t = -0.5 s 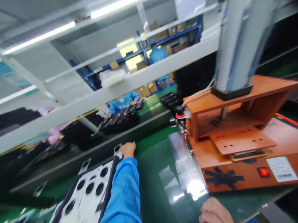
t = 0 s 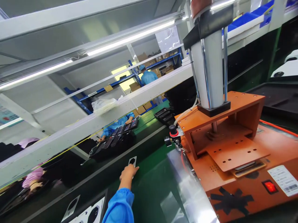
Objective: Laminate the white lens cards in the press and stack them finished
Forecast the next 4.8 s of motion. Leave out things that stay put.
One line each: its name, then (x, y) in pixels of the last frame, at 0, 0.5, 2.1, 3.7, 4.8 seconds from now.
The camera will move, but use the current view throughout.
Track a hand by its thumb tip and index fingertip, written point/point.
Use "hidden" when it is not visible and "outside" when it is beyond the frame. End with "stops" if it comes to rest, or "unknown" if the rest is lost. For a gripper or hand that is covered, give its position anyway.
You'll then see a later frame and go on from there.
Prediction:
white lens card: (123, 173) (132, 164) outside outside (274, 187)

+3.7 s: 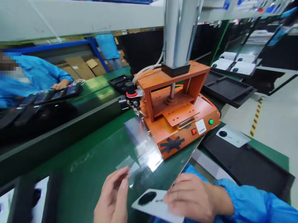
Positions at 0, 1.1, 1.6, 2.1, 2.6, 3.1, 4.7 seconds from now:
white lens card: hidden (191, 114) (155, 154) (129, 152) (148, 139) (138, 144) (231, 134)
white lens card: (158, 206) (197, 130) (177, 115) (179, 117) (180, 117) (180, 117) hidden
right hand: (183, 220)/(171, 215) (209, 144)/(202, 140) (183, 118)/(177, 118) (185, 129)/(182, 118) (209, 124)/(217, 121) (212, 123)/(218, 121) (230, 134)/(233, 134)

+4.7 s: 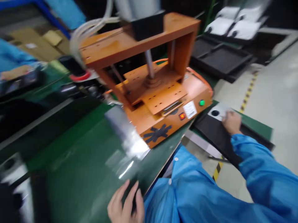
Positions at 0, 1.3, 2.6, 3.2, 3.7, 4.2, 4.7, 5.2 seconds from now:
white lens card: (12, 168) (12, 168) hidden (117, 191) (124, 190) (124, 186) stops
clear plastic film strip: (121, 167) (121, 160) (111, 157) stops
right hand: (222, 113)/(225, 112) (113, 167)/(115, 166) (144, 171)/(138, 175) (116, 179)/(114, 183) (102, 175)/(103, 179) (105, 179)/(108, 181) (105, 176)/(109, 179) (104, 178)/(108, 180)

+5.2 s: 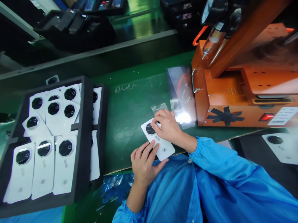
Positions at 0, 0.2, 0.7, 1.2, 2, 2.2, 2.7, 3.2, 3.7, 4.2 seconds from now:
white lens card: hidden hidden hidden hidden hidden hidden hidden outside hidden (187, 126)
white lens card: (158, 139) (157, 139) (158, 139) (158, 138) (158, 140) (159, 142) (291, 157) outside outside outside
left hand: (165, 157)/(159, 145) (165, 157)/(158, 145) (166, 157)/(158, 145) (165, 157)/(158, 145) (165, 157)/(159, 145) (161, 160)/(158, 149) (234, 101)/(224, 94) outside/(286, 56) outside/(291, 99) (187, 135)/(175, 118)
right hand: (153, 123)/(154, 126) (151, 126)/(152, 129) (152, 124)/(154, 128) (153, 122)/(154, 126) (159, 125)/(156, 120) (168, 166)/(159, 156) (290, 183)/(281, 177) outside/(297, 110) (278, 99)/(266, 96) (274, 108)/(275, 95)

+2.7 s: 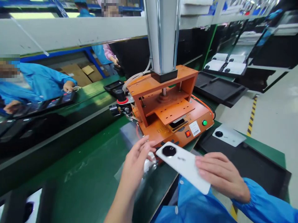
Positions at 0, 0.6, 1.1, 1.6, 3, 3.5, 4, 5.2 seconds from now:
white lens card: hidden (175, 113) (179, 120) (115, 192) (213, 161) (229, 137) (219, 135) (213, 138)
white lens card: (183, 166) (186, 120) (169, 117) (173, 119) hidden hidden hidden hidden
clear plastic film strip: (122, 170) (122, 170) (122, 170) (122, 170) (122, 170) (122, 170) (122, 170) (119, 178)
left hand: (148, 145)/(149, 138) (173, 110)/(162, 107) (178, 127)/(177, 125) (147, 182)/(123, 178) (205, 207)/(207, 191) unknown
right hand: (207, 177)/(197, 179) (194, 127)/(187, 125) (181, 122)/(176, 122) (180, 129)/(177, 121) (220, 155)/(216, 157) (229, 138)/(229, 138) (199, 144)/(195, 144) (121, 183)/(122, 182)

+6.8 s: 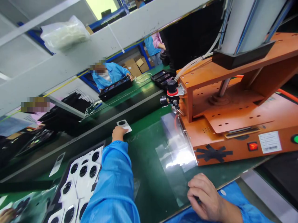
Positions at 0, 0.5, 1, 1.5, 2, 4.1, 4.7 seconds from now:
white lens card: (124, 127) (143, 168) (156, 184) (156, 183) (155, 181) (201, 217) outside
left hand: (128, 123)/(124, 122) (132, 178)/(137, 168) (167, 211)/(156, 191) (170, 204)/(163, 190) (170, 203)/(162, 190) unknown
right hand: (195, 193)/(189, 195) (192, 193)/(191, 194) (156, 164)/(157, 167) (152, 168)/(152, 172) (152, 168)/(154, 171) outside outside

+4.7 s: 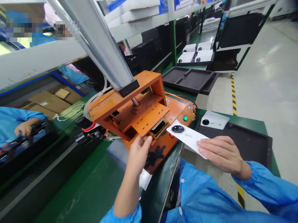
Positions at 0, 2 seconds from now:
white lens card: (190, 138) (154, 125)
left hand: (152, 136)/(149, 136) (150, 162)/(114, 169)
right hand: (206, 153)/(198, 154) (182, 125)/(182, 121)

